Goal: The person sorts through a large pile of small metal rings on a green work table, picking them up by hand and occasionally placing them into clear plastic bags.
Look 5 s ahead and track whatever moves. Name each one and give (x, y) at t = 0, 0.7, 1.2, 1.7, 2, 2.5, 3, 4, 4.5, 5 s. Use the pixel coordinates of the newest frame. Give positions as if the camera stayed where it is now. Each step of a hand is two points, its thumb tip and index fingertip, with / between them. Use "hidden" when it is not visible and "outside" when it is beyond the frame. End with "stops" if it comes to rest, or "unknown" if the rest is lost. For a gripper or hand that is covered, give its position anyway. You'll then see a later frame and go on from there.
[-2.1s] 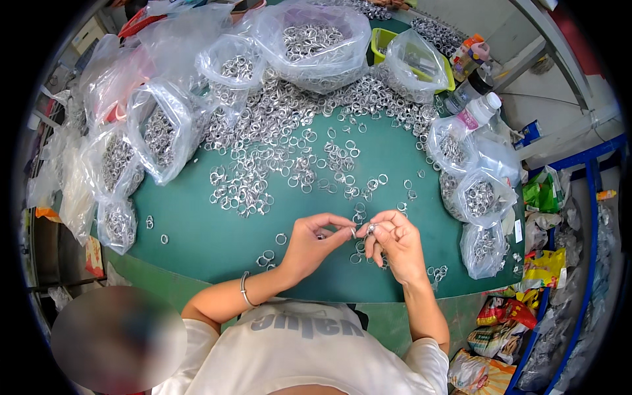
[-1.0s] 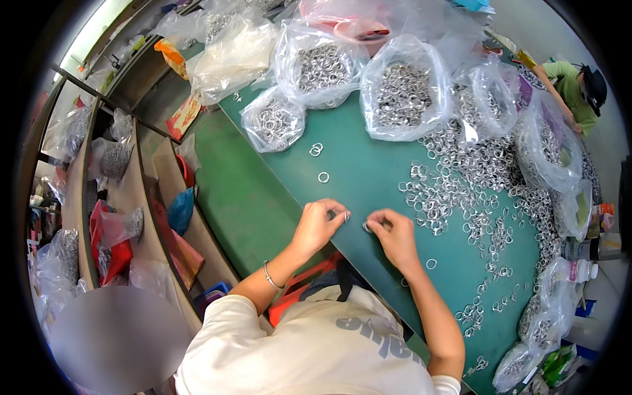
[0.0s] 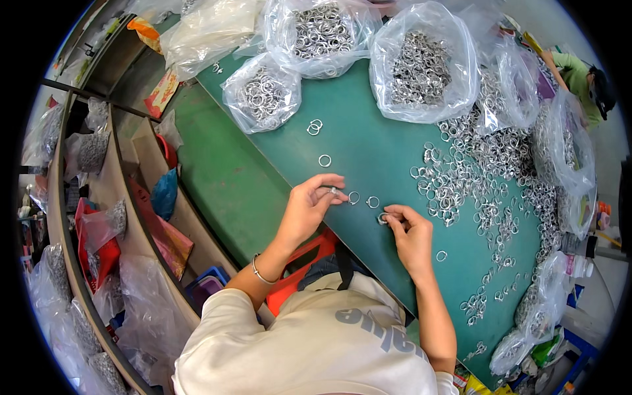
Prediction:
silver metal ring: (354, 197) (344, 193) (380, 213) (367, 194) (369, 196) hidden hidden hidden hidden hidden
left hand: (334, 192)/(342, 178) (339, 201)/(345, 184) (370, 205)/(377, 198) (366, 205)/(371, 188) (411, 279)/(436, 255) (362, 194)/(367, 191) (437, 301)/(466, 292) (457, 291)/(476, 282) (464, 276)/(475, 266) (470, 287)/(480, 278)
right hand: (388, 217)/(387, 206) (374, 204)/(376, 200) (458, 295)/(458, 293) (478, 336)/(478, 330) (461, 314)/(461, 307) (467, 316)/(465, 309) (474, 330)/(477, 322) (459, 319)/(466, 312) (479, 287)/(485, 283) (479, 287)/(483, 279)

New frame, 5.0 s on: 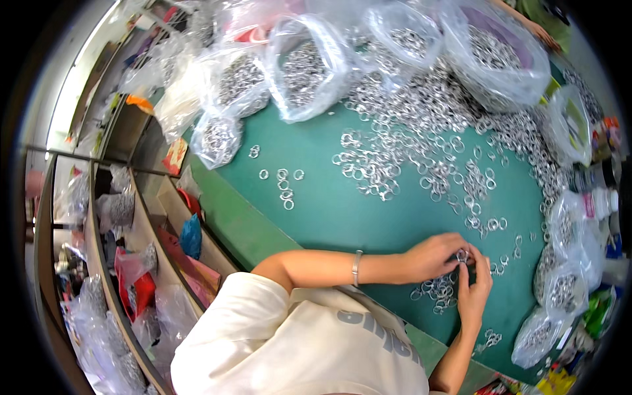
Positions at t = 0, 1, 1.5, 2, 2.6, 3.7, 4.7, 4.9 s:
small bunch of silver rings: (254, 151) (255, 154) (267, 122) stops
left hand: (454, 264)/(463, 252) (258, 161)/(256, 149) (266, 130)/(265, 117) (419, 214)/(432, 193) (430, 216)/(439, 209) (269, 180)/(265, 168) (250, 159)/(250, 154) (320, 167)/(324, 155)
right hand: (465, 263)/(467, 252) (477, 269)/(480, 263) (480, 273)/(483, 265) (455, 235)/(467, 218) (452, 219)/(456, 213) (471, 212)/(477, 202) (456, 197)/(469, 173) (440, 204)/(456, 170)

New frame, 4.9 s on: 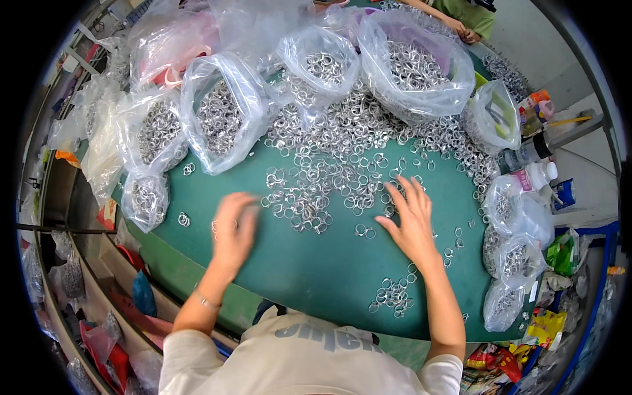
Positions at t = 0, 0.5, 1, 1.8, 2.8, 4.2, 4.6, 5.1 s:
small bunch of silver rings: hidden hidden hidden hidden hidden (412, 245) (403, 258) (396, 247)
left hand: (253, 210)/(255, 198) (361, 185)/(373, 180) (329, 186)/(335, 181) (171, 222)/(170, 207) (177, 208)/(178, 205) (406, 252)/(413, 236) (401, 266)/(413, 244) (387, 243)/(393, 231)
right hand: (376, 220)/(386, 185) (411, 216)/(409, 201) (401, 224)/(402, 203) (412, 259)/(417, 240) (416, 257)/(418, 243) (418, 247)/(416, 245) (408, 264)/(412, 261) (418, 254)/(422, 250)

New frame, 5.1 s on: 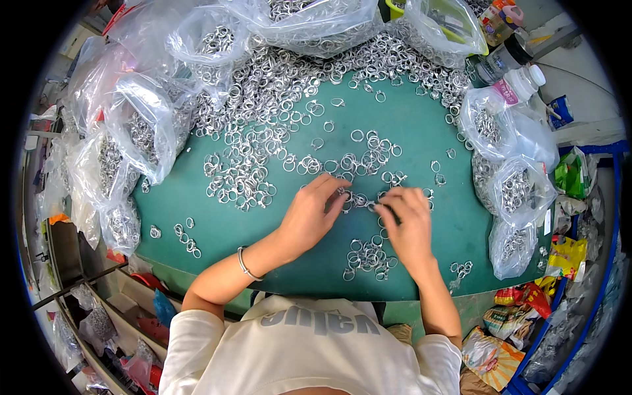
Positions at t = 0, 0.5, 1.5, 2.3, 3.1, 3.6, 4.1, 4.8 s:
small bunch of silver rings: (357, 200) (392, 181) hidden hidden hidden hidden hidden hidden
left hand: (343, 199)/(347, 184) (378, 197)/(377, 180) (366, 167)/(380, 149) (353, 244)/(365, 231) (383, 225)/(390, 219) (258, 247)/(262, 233) (211, 223)/(201, 212) (309, 205)/(313, 177)
right hand: (388, 203)/(390, 198) (418, 192)/(428, 181) (436, 169)/(442, 159) (399, 247)/(403, 233) (420, 237)/(420, 229) (325, 250)/(318, 235) (333, 194)/(332, 167) (367, 172)/(364, 161)

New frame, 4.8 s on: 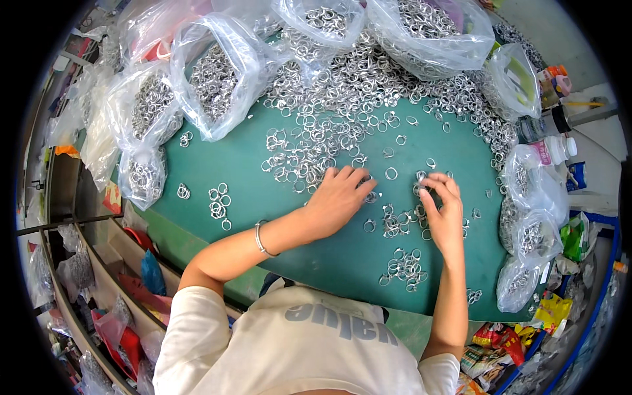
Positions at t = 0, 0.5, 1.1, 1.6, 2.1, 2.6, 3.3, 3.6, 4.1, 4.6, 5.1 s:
left hand: (360, 207)/(373, 182) (333, 170)/(346, 152) (296, 216)/(309, 206) (194, 190)/(187, 174) (283, 202)/(279, 175) (315, 225)/(318, 210) (185, 183)/(183, 176) (281, 165)/(287, 153) (293, 168)/(293, 150) (308, 164)/(310, 149) (294, 151)/(292, 150)
right hand: (422, 191)/(422, 180) (391, 206)/(396, 201) (350, 242)/(352, 227) (382, 231)/(385, 209) (372, 182)/(376, 176) (378, 184)/(382, 159) (351, 182)/(346, 161) (339, 206)/(331, 182) (356, 168)/(354, 155) (352, 152)/(355, 145) (331, 155)/(325, 133)

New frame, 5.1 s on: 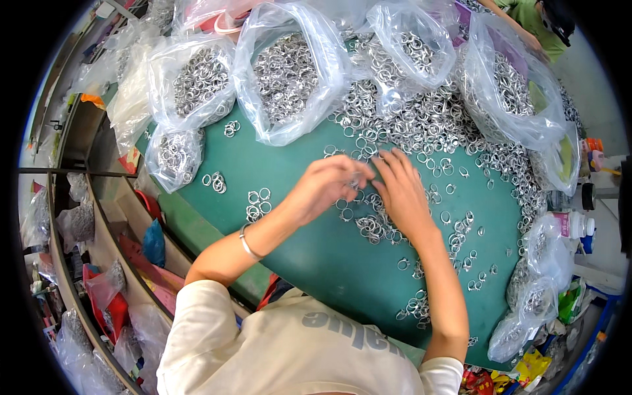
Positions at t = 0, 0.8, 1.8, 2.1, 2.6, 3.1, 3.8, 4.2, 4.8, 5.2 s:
tangled silver rings: hidden hidden hidden hidden hidden hidden (375, 224) (389, 234) (397, 251) (391, 260)
left hand: (351, 178)/(349, 176) (299, 188)/(310, 189) (343, 203)/(350, 191) (337, 230)/(346, 219) (349, 242)/(358, 237) (346, 230)/(347, 211) (371, 220)/(371, 219) (379, 231)/(381, 226) (380, 253)/(385, 250) (378, 256)/(383, 252)
right hand: (380, 184)/(379, 162) (396, 199)/(394, 183) (381, 174)/(384, 159) (415, 270)/(421, 255) (456, 334)/(465, 331) (407, 284)/(422, 264) (371, 235)/(378, 217) (391, 244)/(389, 228) (398, 253)/(398, 235) (392, 267)/(392, 255)

